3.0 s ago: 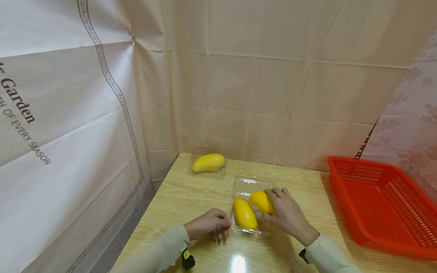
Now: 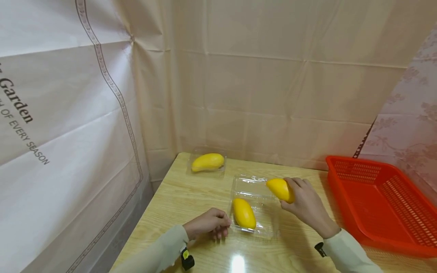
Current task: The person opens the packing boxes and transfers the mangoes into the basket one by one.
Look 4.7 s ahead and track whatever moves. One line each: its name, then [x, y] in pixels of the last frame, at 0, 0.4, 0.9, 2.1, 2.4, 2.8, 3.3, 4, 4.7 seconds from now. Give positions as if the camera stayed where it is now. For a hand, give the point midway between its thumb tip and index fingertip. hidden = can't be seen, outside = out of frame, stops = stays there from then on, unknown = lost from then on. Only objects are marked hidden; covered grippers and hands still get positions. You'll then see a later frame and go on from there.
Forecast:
yellow mango: [281, 190] [287, 189] [294, 188] [310, 187] [313, 187] [318, 187] [324, 187] [333, 188] [342, 191]
right hand: [284, 189] [289, 189] [297, 188] [312, 187] [315, 187] [319, 187] [325, 189] [334, 189] [344, 193]

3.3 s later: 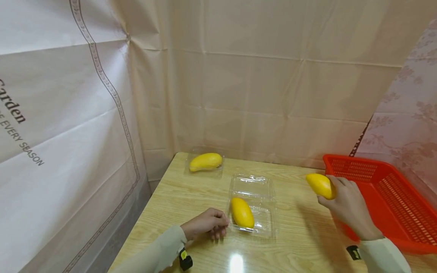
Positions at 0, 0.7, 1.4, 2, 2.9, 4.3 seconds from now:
yellow mango: [321, 186] [330, 187] [339, 190] [347, 191] [360, 196] [375, 204]
right hand: [322, 187] [331, 188] [341, 192] [348, 194] [362, 197] [379, 208]

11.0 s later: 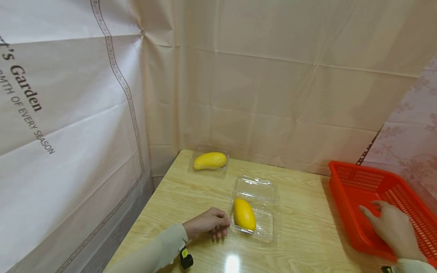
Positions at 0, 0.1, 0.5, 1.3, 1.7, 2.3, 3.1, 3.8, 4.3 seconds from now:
right hand: [368, 209] [366, 207] [356, 203] [339, 199] [327, 199] [313, 201] [297, 204] [286, 203] [278, 203]

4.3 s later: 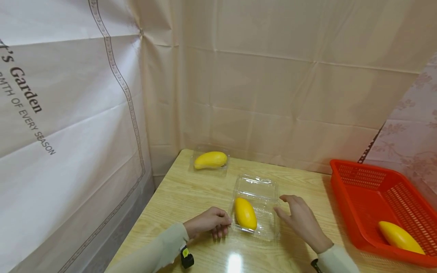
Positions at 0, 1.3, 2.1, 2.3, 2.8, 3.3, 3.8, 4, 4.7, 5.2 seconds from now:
right hand: [278, 202] [258, 207] [246, 210] [245, 211] [246, 211] [248, 213] [248, 213] [248, 213] [250, 211] [252, 209]

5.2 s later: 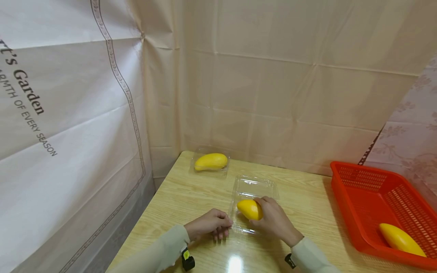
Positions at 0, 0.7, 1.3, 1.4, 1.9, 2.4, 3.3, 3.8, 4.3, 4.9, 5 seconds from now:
yellow mango: [251, 210] [255, 207] [260, 204] [261, 203] [269, 200] [275, 198] [287, 196] [289, 196] [293, 194] [300, 193] [302, 193]
right hand: [252, 210] [256, 209] [262, 205] [263, 204] [272, 200] [276, 199] [288, 198] [290, 198] [294, 196] [302, 195] [303, 194]

